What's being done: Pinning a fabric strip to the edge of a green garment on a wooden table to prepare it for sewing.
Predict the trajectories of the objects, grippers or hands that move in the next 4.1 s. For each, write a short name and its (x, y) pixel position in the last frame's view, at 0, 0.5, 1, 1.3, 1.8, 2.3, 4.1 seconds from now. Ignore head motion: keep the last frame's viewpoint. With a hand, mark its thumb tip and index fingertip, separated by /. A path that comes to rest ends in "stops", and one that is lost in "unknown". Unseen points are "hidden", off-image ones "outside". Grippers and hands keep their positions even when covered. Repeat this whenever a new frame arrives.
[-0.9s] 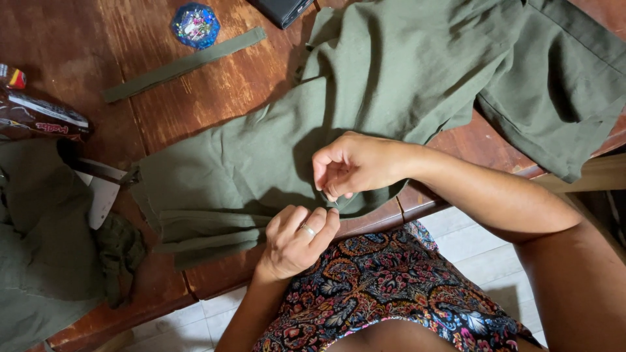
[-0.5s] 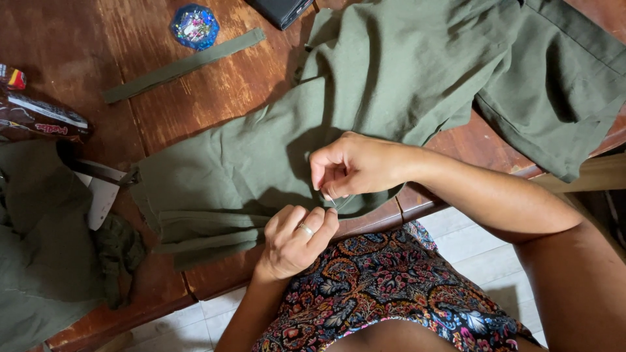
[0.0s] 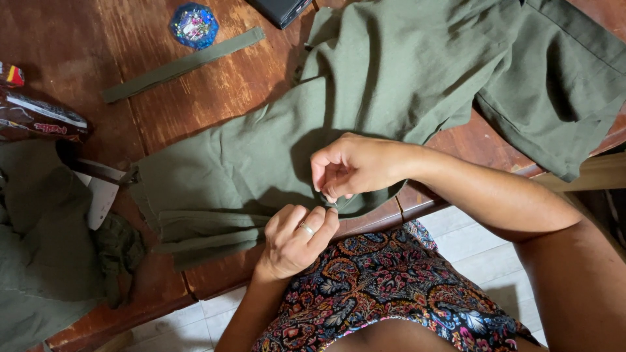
large olive green garment: (367, 108) (367, 108) (367, 110) (367, 109) (368, 110) (370, 111) (353, 123)
left hand: (335, 218)/(331, 214) (339, 220)/(332, 214) (341, 222)/(333, 215) (340, 220)/(332, 216) (339, 214)/(333, 216) (338, 214)/(332, 216) (149, 244)/(143, 249)

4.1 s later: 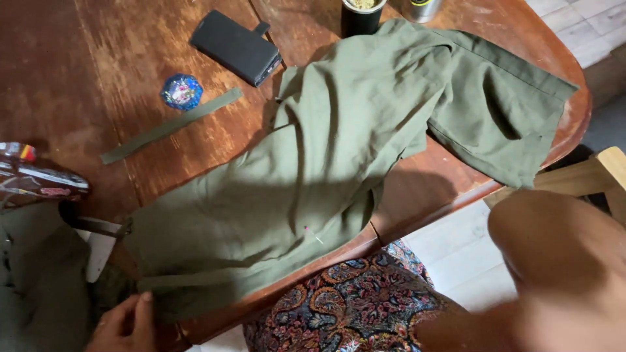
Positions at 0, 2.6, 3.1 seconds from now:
large olive green garment: (333, 161) (277, 187) (264, 189)
red-headed sewing pin: (314, 235) (274, 147) (271, 152)
left hand: (147, 294)/(142, 299) (230, 284)/(248, 273) (255, 245)/(258, 230)

